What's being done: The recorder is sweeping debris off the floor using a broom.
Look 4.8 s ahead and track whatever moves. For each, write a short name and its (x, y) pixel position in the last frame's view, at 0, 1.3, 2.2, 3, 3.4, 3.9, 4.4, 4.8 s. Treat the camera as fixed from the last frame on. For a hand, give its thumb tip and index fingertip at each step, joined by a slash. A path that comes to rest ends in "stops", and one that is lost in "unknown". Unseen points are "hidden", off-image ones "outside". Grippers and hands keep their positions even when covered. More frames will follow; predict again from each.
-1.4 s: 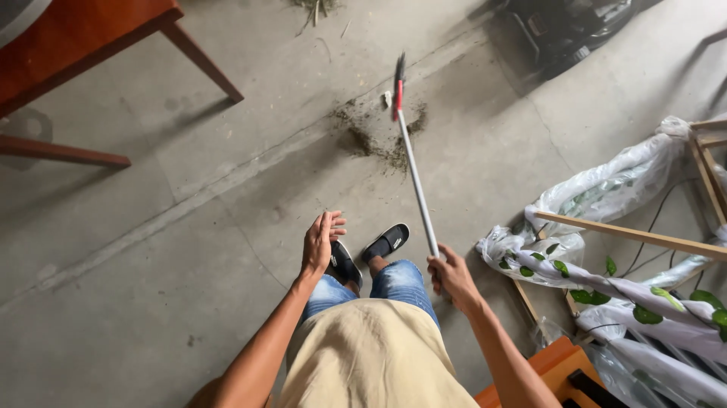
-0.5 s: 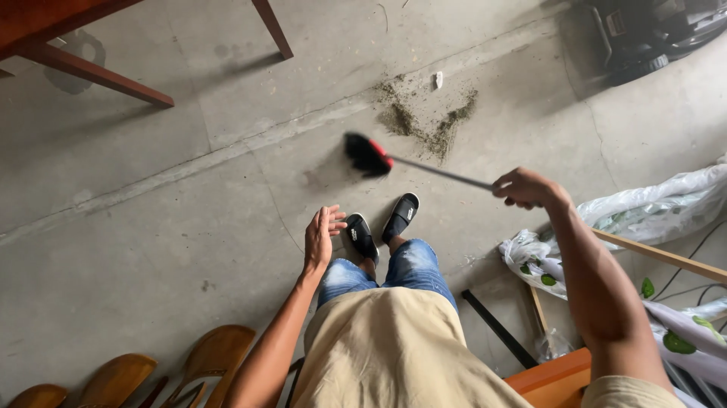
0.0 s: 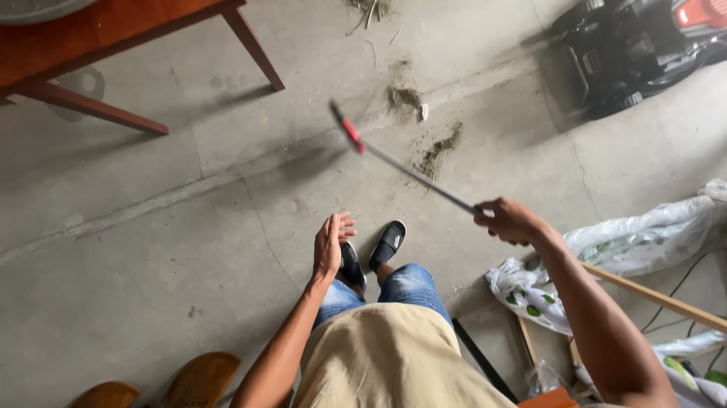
broom with red head and grey handle: (409, 172) (494, 173) (497, 216) (446, 153) (464, 244) (444, 160) (510, 231) (491, 147)
pile of grass clippings and debris: (423, 127) (420, 81) stops
left hand: (333, 216)/(347, 213) (397, 182)/(406, 186) (398, 90)/(403, 108) (413, 87)/(415, 107) (399, 116)/(401, 134) (388, 138)/(392, 153) (401, 122)/(404, 138) (489, 78)/(483, 97)
right hand: (479, 217)/(474, 211) (564, 256)/(561, 242) (445, 249)/(447, 252) (391, 198)/(399, 196) (420, 236)/(413, 238) (412, 206)/(412, 203) (466, 231)/(463, 232) (459, 183)/(461, 183)

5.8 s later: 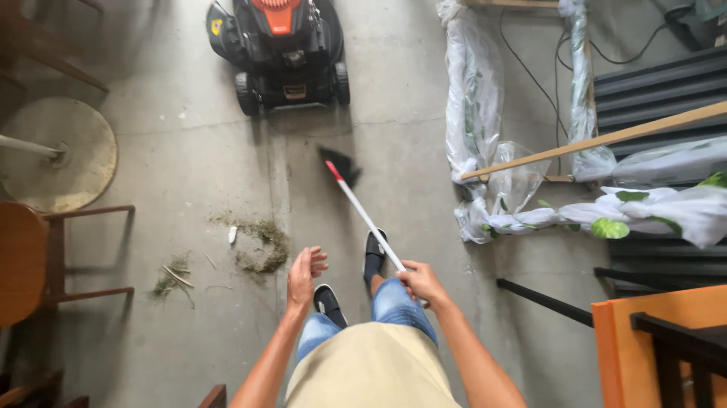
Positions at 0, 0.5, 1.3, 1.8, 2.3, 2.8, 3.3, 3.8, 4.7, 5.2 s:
broom with red head and grey handle: (370, 223) (450, 116) (354, 175) (305, 183) (275, 225) (233, 270) (242, 234) (263, 176) (202, 85) (150, 12)
pile of grass clippings and debris: (259, 245) (259, 245) (259, 245) (259, 245) (259, 245) (185, 277) (248, 240) stops
left hand: (305, 251)/(319, 248) (332, 213)/(344, 213) (307, 213)/(319, 209) (274, 268)/(290, 257) (221, 299)/(240, 286) (194, 326)/(215, 309) (201, 297)/(224, 284) (237, 197)/(245, 192) (161, 133)/(170, 131) (76, 55)/(90, 58)
right hand: (398, 276)/(397, 264) (449, 171)/(450, 166) (396, 217)/(392, 207) (320, 218)/(321, 218) (321, 269)/(321, 258) (259, 286)/(263, 288) (284, 272)/(288, 261) (283, 195)/(286, 199) (209, 97)/(206, 99) (148, 29)/(148, 31)

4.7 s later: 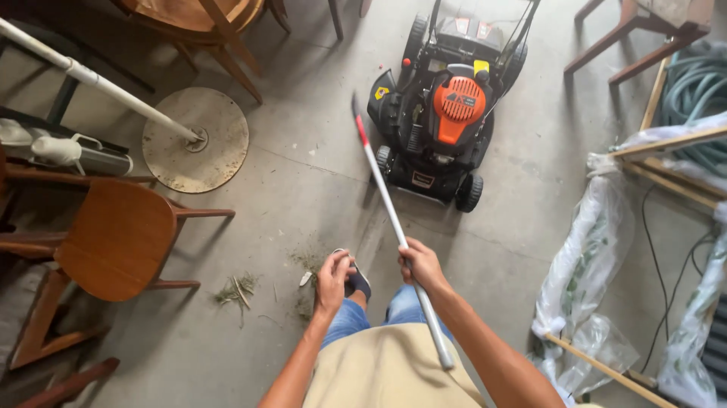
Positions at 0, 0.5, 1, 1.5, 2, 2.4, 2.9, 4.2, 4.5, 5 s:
broom with red head and grey handle: (399, 231) (379, 138) (382, 84) (370, 71) (347, 88) (313, 88) (330, 140) (306, 91) (312, 73) (290, 66)
left hand: (345, 260)/(348, 253) (314, 172)/(318, 169) (310, 64)/(314, 66) (332, 48)/(338, 54) (302, 12)/(310, 21) (308, 21)/(316, 32) (306, 46)/(314, 56) (326, 9)/(332, 24) outside/(332, 15) (328, 7)/(333, 24)
right hand: (402, 249)/(395, 244) (371, 151)/(368, 151) (369, 94)/(366, 97) (356, 78)/(353, 81) (339, 90)/(338, 92) (294, 91)/(314, 98) (316, 142)/(319, 142) (288, 96)/(295, 100) (308, 83)/(304, 81) (283, 73)/(283, 65)

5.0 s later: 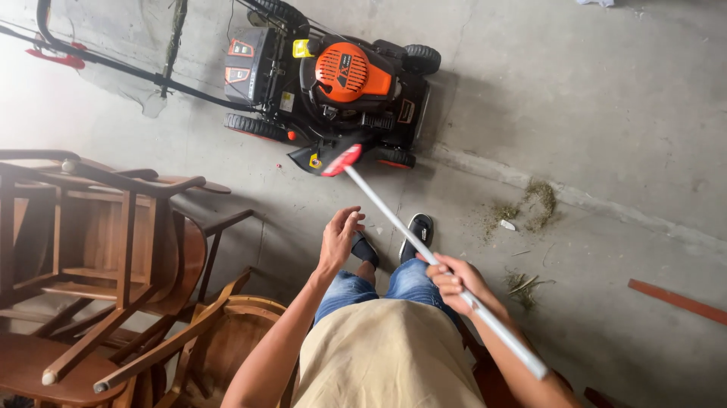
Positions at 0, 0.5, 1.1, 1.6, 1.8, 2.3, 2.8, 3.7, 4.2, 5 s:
broom with red head and grey handle: (423, 249) (442, 223) (382, 216) (372, 226) (340, 167) (304, 37) (271, 23) (307, 63) (319, 71) (298, 62)
left hand: (354, 214)/(360, 207) (346, 219)/(351, 213) (325, 218)/(331, 211) (301, 218)/(308, 210) (293, 214)/(300, 207) (266, 174)/(272, 170) (261, 138)/(269, 135) (243, 132)/(254, 129) (208, 129)/(221, 125) (212, 137)/(226, 134)
right hand: (438, 255)/(419, 257) (448, 221)/(435, 222) (391, 215)/(376, 219) (384, 238)/(376, 233) (368, 184)/(359, 182) (319, 29)/(308, 46) (310, 22)/(294, 39) (317, 65)/(314, 75) (327, 74)/(325, 81) (310, 76)/(315, 87)

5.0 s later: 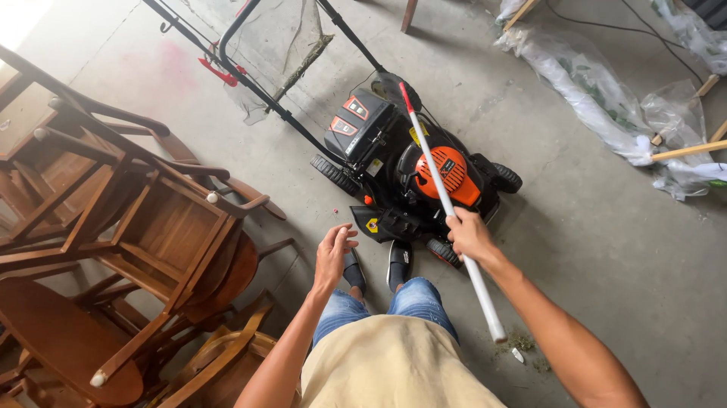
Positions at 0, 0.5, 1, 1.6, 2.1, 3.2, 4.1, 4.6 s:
broom with red head and grey handle: (443, 198) (446, 231) (417, 275) (359, 206) (345, 199) (297, 75) (299, 116) (335, 205)
left hand: (343, 229)/(351, 225) (344, 232)/(352, 228) (335, 235)/(344, 231) (350, 246)/(341, 213) (318, 200)/(319, 215) (247, 17)/(237, 36) (223, 58)/(223, 84) (304, 182)/(306, 205)
right hand: (448, 215)/(448, 224) (451, 242)/(444, 240) (421, 270)/(413, 274) (349, 206)/(346, 213) (353, 186)/(346, 196) (321, 93)/(310, 99) (317, 128)/(303, 138) (346, 196)/(342, 207)

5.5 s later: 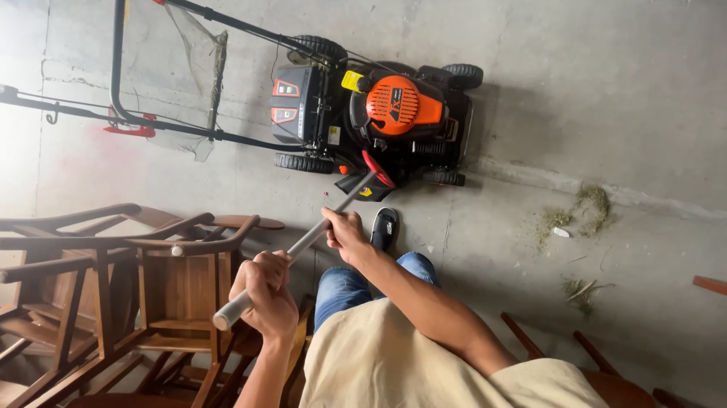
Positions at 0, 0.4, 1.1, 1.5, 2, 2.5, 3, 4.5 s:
broom with red head and grey handle: (321, 228) (349, 241) (326, 250) (326, 259) (384, 263) (486, 261) (505, 277) (547, 179)
left hand: (247, 264)/(272, 285) (278, 244)/(291, 267) (274, 279)/(292, 297) (285, 323)/(298, 333) (432, 354)/(416, 349) (496, 345)/(481, 314) (509, 308)/(500, 292) (534, 181)/(523, 174)
right hand: (325, 209)/(329, 222) (355, 224)/(357, 236) (333, 226)/(334, 240) (333, 230)/(332, 235) (374, 230)/(373, 238) (481, 249)/(477, 246) (505, 275)/(492, 267) (541, 175)/(544, 169)

